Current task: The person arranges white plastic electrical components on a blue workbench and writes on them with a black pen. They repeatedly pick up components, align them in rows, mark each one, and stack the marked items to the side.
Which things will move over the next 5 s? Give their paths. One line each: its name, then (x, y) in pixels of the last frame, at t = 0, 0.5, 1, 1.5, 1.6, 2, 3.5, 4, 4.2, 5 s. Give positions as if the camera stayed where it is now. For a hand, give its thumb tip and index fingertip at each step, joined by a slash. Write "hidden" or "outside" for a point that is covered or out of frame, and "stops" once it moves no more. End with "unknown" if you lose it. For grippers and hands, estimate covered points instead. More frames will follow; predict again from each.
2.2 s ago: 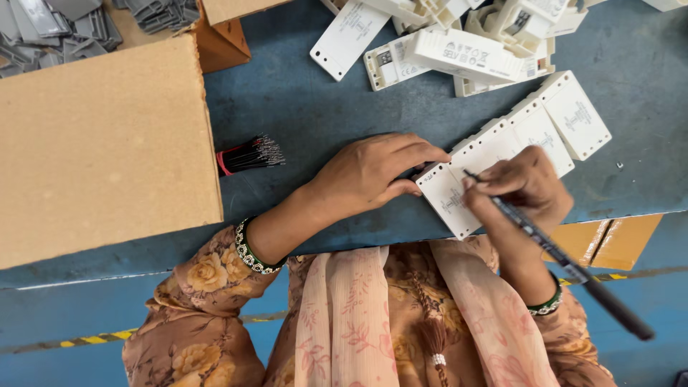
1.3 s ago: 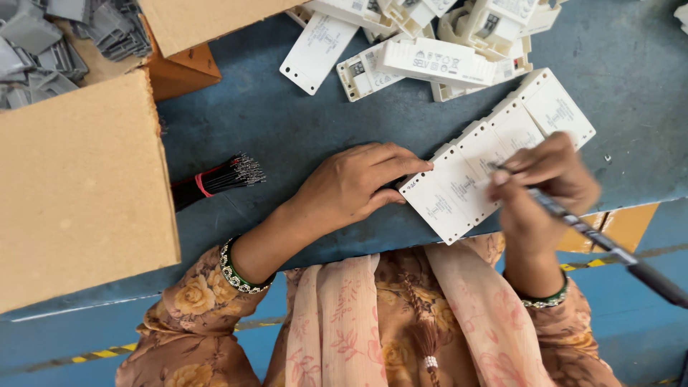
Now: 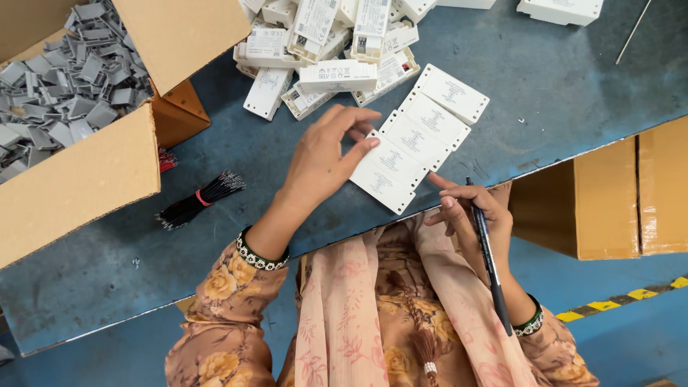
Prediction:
black marker pen: (489, 258) (445, 237) (441, 225) (438, 235) (430, 231) (475, 239) (462, 205) (423, 216) (414, 213) (410, 218)
white plastic component: (382, 184) (374, 183) (378, 181) (374, 177) (370, 171) (372, 165) (377, 154) stops
white plastic component: (391, 161) (357, 141) (304, 191) (314, 196) (338, 201) (356, 188) (384, 189) (371, 181) stops
left hand: (375, 143)/(374, 116) (342, 141)/(336, 112) (292, 221)/(277, 193) (322, 241)/(304, 166) (349, 239)/(320, 165) (381, 224)/(340, 153) (348, 191)/(343, 161) (342, 181)/(331, 160) (341, 180)/(330, 159) (338, 179)/(325, 163)
right hand: (447, 200)/(444, 199) (396, 193)/(396, 188) (383, 197)/(388, 179) (403, 211)/(402, 206) (396, 208)/(397, 200) (430, 197)/(447, 195) (414, 158)/(408, 145) (356, 184)/(362, 183) stops

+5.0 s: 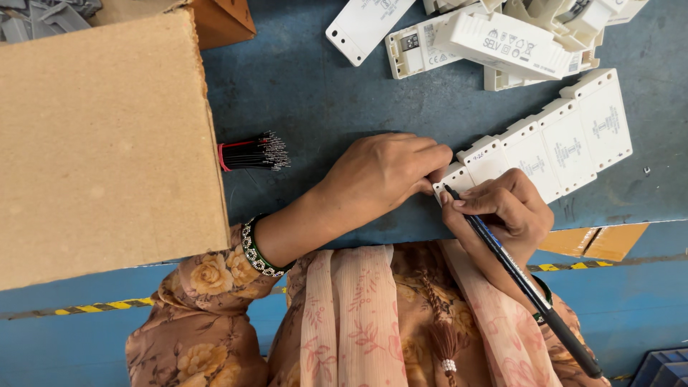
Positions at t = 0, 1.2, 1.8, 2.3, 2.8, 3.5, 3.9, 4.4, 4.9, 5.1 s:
black marker pen: (523, 282) (528, 279) (531, 279) (530, 276) (592, 269) (590, 231) (591, 235) (593, 236) (598, 238) (598, 234)
white plastic component: (458, 191) (458, 191) (457, 191) (459, 195) (471, 207) (473, 198) stops
left hand: (434, 191)/(432, 171) (435, 190)/(431, 171) (435, 190)/(431, 171) (435, 191)/(432, 171) (439, 196)/(437, 169) (473, 146)/(503, 131) (461, 148)/(503, 127) (455, 149)/(502, 128) stops
right hand: (445, 200)/(464, 204) (446, 197)/(463, 202) (446, 196)/(465, 201) (449, 195)/(467, 200) (504, 184)/(525, 195) (507, 167)/(522, 164) stops

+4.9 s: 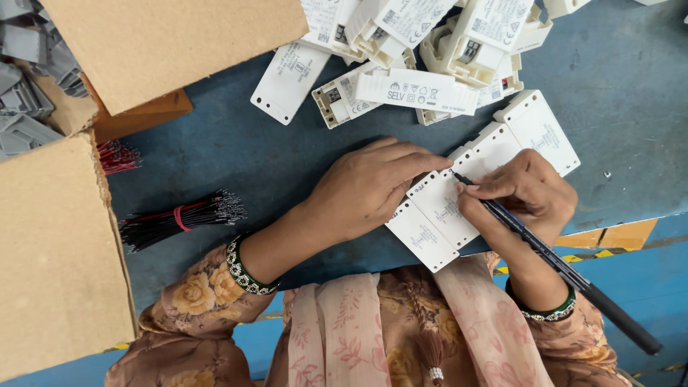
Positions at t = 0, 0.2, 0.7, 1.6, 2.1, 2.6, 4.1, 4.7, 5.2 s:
black marker pen: (557, 263) (556, 260) (553, 260) (554, 259) (602, 250) (580, 241) (585, 243) stops
left hand: (404, 181)/(448, 157) (402, 181)/(447, 159) (402, 183)/(446, 160) (402, 183)/(446, 161) (417, 176)/(454, 150) (423, 177)/(462, 144) (417, 176)/(460, 147) stops
right hand: (463, 190)/(476, 189) (464, 192)/(478, 188) (464, 189)/(477, 184) (465, 188)/(479, 187) (503, 176)/(520, 178) (483, 171)/(495, 172) stops

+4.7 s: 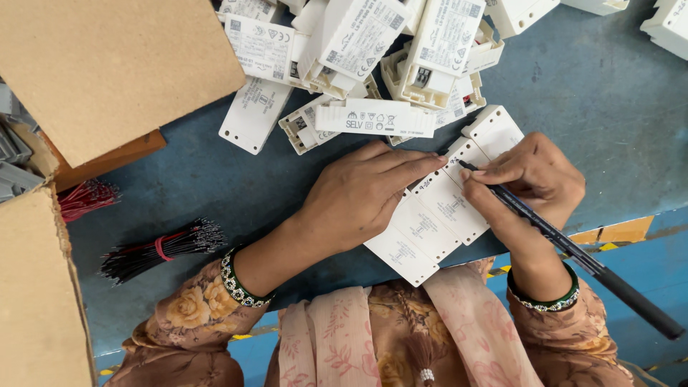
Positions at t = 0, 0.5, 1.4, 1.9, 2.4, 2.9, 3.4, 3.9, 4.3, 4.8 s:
black marker pen: (571, 248) (575, 248) (586, 225) (589, 222) (598, 218) (604, 214) (599, 219) (601, 216) (605, 217) outside
white plastic component: (425, 227) (425, 227) (425, 227) (425, 227) (425, 227) (425, 227) (425, 227) (425, 227) (425, 227) (460, 236)
white plastic component: (402, 253) (402, 253) (402, 253) (402, 253) (402, 253) (402, 253) (402, 253) (402, 253) (402, 253) (440, 267)
white plastic component: (451, 206) (451, 206) (451, 206) (451, 206) (451, 206) (451, 206) (451, 206) (451, 206) (451, 206) (507, 226)
white plastic component: (473, 172) (473, 172) (473, 172) (473, 172) (473, 172) (473, 172) (473, 172) (473, 172) (473, 172) (547, 208)
white plastic component: (497, 132) (497, 132) (497, 132) (497, 132) (497, 132) (497, 132) (497, 132) (497, 132) (497, 132) (575, 166)
left hand: (400, 187)/(440, 158) (400, 187)/(440, 158) (433, 172)/(458, 108) (436, 171)/(462, 108) (437, 169)/(464, 110) (440, 170)/(468, 111) (438, 169)/(468, 112) (438, 168)/(467, 113) (440, 170)/(472, 113) (435, 262)/(481, 146)
right hand: (469, 178)/(483, 180) (471, 176)/(483, 178) (482, 155)/(496, 158) (483, 154)/(498, 154) (489, 150)/(505, 152) (495, 148)/(510, 154) (492, 145)/(506, 153) (493, 139)/(509, 148) (500, 141)/(513, 149) outside

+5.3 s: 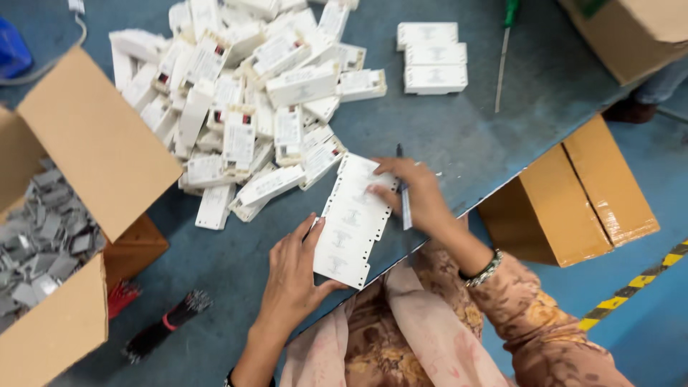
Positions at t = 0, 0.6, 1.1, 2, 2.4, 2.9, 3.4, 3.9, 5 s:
black marker pen: (404, 188) (470, 157) (393, 265) (378, 264) (373, 255) (370, 249) (370, 256) stops
white plastic component: (345, 240) (396, 155) (379, 147) stops
white plastic component: (340, 266) (399, 175) (385, 168) stops
white plastic component: (353, 217) (393, 133) (381, 125) stops
white plastic component: (360, 196) (389, 116) (372, 118) stops
white plastic component: (367, 173) (386, 95) (377, 92) (377, 92) hidden hidden hidden hidden hidden
white plastic component: hidden hidden hidden (282, 229) (313, 268) stops
left hand: (348, 287)/(320, 221) (414, 196)/(410, 130) (318, 263)/(304, 233) (286, 273)/(273, 243) outside outside (349, 365)/(351, 351) outside outside/(215, 378)
right hand: (378, 185)/(383, 169) (445, 122)/(454, 124) (359, 238)/(361, 233) (338, 249)/(340, 240) (335, 245)/(341, 238) (336, 241)/(341, 233) (332, 246)/(334, 236) stops

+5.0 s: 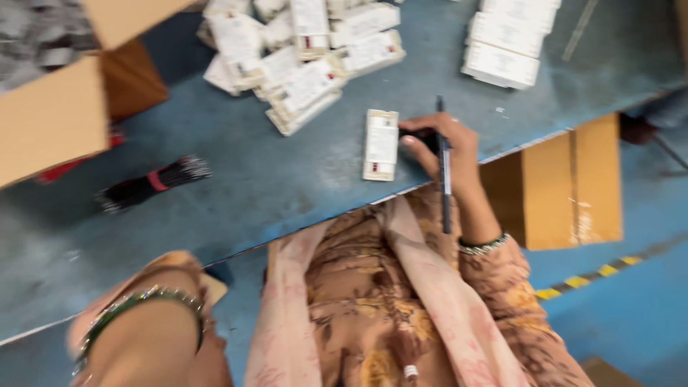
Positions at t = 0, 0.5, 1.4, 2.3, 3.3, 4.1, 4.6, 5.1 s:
black marker pen: (444, 164) (457, 174) (426, 186) (457, 183) (419, 208) (423, 198) (407, 83) (426, 133)
white plastic component: (381, 145) (381, 145) (381, 165) (371, 177) (368, 183) (347, 186) (338, 198) (324, 192)
white plastic component: (307, 86) (323, 98) (341, 138) (342, 134) (347, 153) (344, 159) (342, 172) (328, 167)
white plastic component: (303, 114) (303, 114) (303, 114) (303, 114) (327, 134) (328, 131) (337, 143) (323, 136)
white plastic component: (369, 53) (369, 53) (369, 53) (369, 53) (369, 53) (369, 53) (383, 76) (387, 157)
white plastic component: (364, 23) (364, 23) (364, 23) (364, 23) (364, 23) (364, 23) (377, 48) (386, 122)
left hand: (288, 240)/(271, 200) (327, 126)/(317, 82) (333, 134)/(317, 117) (356, 201)/(353, 161) (314, 145)/(307, 118) (340, 210)/(350, 141) (348, 192)/(352, 139) (341, 183)/(345, 139)
right hand: (406, 138)/(410, 126) (419, 143)/(426, 136) (394, 189)/(385, 155) (405, 145)/(402, 145) (383, 194)/(390, 177) (384, 181)/(396, 155) (382, 102)/(382, 41) (400, 145)/(409, 114)

